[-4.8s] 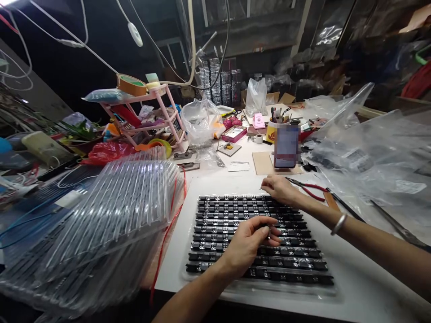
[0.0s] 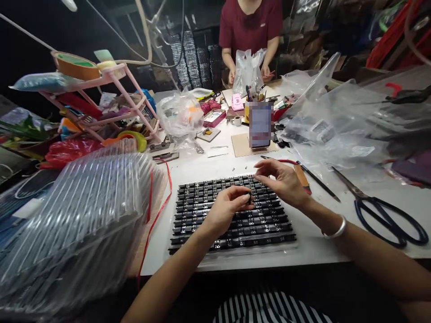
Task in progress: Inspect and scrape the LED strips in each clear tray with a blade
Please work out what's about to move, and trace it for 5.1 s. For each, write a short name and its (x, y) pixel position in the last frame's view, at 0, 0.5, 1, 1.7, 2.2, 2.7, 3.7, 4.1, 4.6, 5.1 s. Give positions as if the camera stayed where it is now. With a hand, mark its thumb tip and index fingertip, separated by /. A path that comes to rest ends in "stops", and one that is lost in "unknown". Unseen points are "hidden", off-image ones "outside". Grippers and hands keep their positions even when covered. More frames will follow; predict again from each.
left hand: (253, 196)/(252, 193) (252, 197)/(249, 194) (255, 199)/(252, 194) (254, 199)/(245, 198) (254, 200)/(246, 199) (254, 203)/(248, 199) (250, 199)/(253, 194) (248, 195)/(250, 193) (248, 195)/(250, 195) (245, 191)/(247, 191)
right hand: (256, 178)/(255, 170) (256, 191)/(254, 184) (256, 194)/(253, 187) (251, 191)/(251, 196) (251, 196)/(253, 201) (250, 196)/(252, 201) (256, 197)/(249, 198) (250, 168)/(248, 171) (243, 166)/(242, 165) (250, 167)/(250, 170)

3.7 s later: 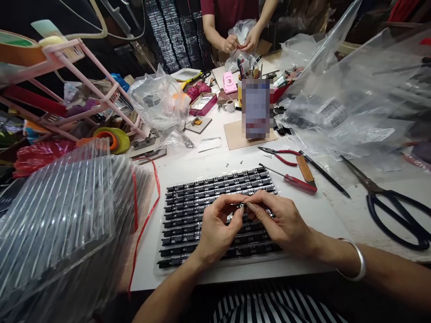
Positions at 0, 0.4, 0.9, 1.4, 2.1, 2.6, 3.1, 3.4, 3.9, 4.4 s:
small black plastic part: (241, 205) (241, 204) (241, 209) (238, 205) (244, 214) (240, 207) (241, 207) (245, 208) (249, 214) (251, 217)
red-handled screwdriver: (292, 180) (292, 180) (292, 180) (292, 180) (292, 180) (292, 180) (292, 180) (293, 174) (305, 201) (301, 202)
tiny metal screw: (241, 162) (241, 162) (236, 156) (243, 168) (245, 202) (241, 202) hidden hidden hidden hidden
left hand: (245, 208)/(248, 201) (241, 204)/(244, 200) (241, 206)/(244, 203) (237, 201)/(241, 198) (241, 211)/(236, 205) (241, 206)/(237, 204) (237, 206)/(233, 204) (241, 205)/(238, 203) (246, 213)/(242, 209) (250, 214)/(247, 211)
right hand: (252, 206)/(243, 207) (246, 164)/(243, 166) (238, 160)/(237, 159) (244, 166)/(244, 169) (257, 206)/(250, 210) (254, 209)/(239, 206) (277, 175)/(272, 173) (286, 179)/(284, 177) (297, 203)/(297, 208) (298, 211)/(289, 212)

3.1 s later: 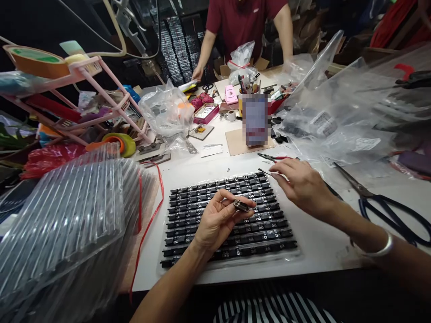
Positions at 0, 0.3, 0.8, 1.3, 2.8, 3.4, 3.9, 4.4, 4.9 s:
small black plastic part: (242, 206) (245, 207) (249, 213) (251, 216) (256, 226) (255, 224) (257, 226) (249, 226) (249, 221)
red-handled screwdriver: (286, 181) (288, 180) (294, 203) (289, 205) (291, 221) (293, 215) (300, 214) (297, 218) (299, 211)
left hand: (238, 205)/(234, 203) (242, 205)/(239, 203) (247, 212)/(243, 208) (251, 213)/(248, 211) (254, 222)/(260, 221) (253, 222)/(259, 220) (255, 225)/(260, 223) (252, 224)/(256, 221) (251, 221)/(254, 218)
right hand: (275, 178)/(270, 177) (283, 183)/(282, 181) (292, 203)/(292, 207) (293, 209)/(286, 211) (283, 222)/(296, 236) (283, 214)/(287, 230) (282, 218)/(282, 230) (275, 217)/(277, 227) (279, 210)/(276, 224)

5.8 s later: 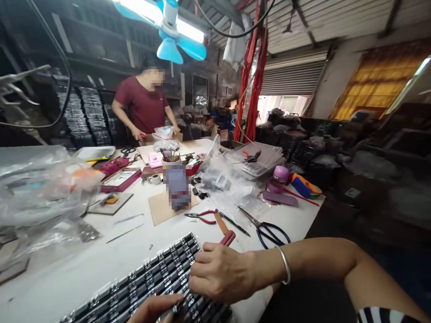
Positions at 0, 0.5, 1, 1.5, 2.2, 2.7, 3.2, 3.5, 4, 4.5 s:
small black plastic part: hidden hidden (174, 318) (129, 300) outside hidden hidden hidden hidden hidden
red-handled screwdriver: (219, 249) (224, 253) (221, 262) (209, 230) (213, 229) (214, 229) (214, 227) (212, 228) (210, 231) (210, 231)
right hand: (193, 287)/(200, 287) (197, 293)/(202, 293) (200, 299)/(200, 299) (196, 231)/(199, 235) (201, 233)/(203, 234) (202, 233)/(205, 233) (203, 232)/(206, 229) (200, 232)/(205, 229) (197, 235)/(203, 231) (197, 234)/(202, 231)

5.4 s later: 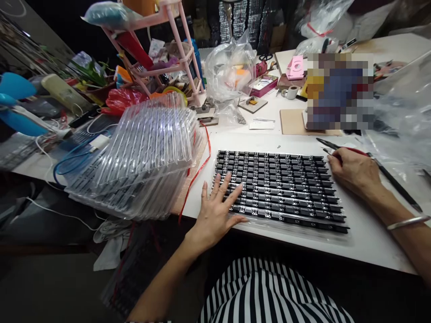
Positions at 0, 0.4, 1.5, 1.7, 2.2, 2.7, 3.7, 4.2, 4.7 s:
tiny metal screw: (279, 146) (279, 146) (279, 146) (281, 147) (287, 137) (283, 155) (284, 161) (285, 163) (269, 140)
left hand: (245, 216)/(241, 184) (247, 198)/(237, 168) (276, 143)/(276, 145) (281, 147)/(281, 146) (291, 139)/(287, 138) (285, 157)/(282, 153) (285, 162)/(280, 160) (284, 166)/(284, 166) (267, 139)/(272, 140)

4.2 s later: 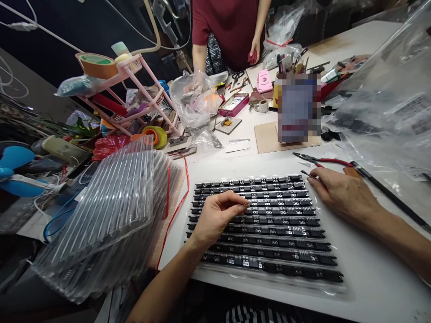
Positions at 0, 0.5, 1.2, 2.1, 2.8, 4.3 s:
clear tray of black parts: (256, 223) (256, 223) (256, 223) (256, 223) (256, 223) (246, 222)
red-handled screwdriver: (332, 185) (331, 185) (332, 184) (366, 210) stops
tiny metal screw: (249, 204) (245, 165) stops
left hand: (247, 209)/(248, 207) (242, 164)/(247, 164) outside outside (165, 280)/(172, 270) (204, 265)/(190, 235)
right hand: (309, 180)/(313, 181) (309, 177)/(312, 182) (312, 177)/(311, 177) (349, 214)/(322, 194) (326, 200)/(300, 181) (334, 258)/(326, 235)

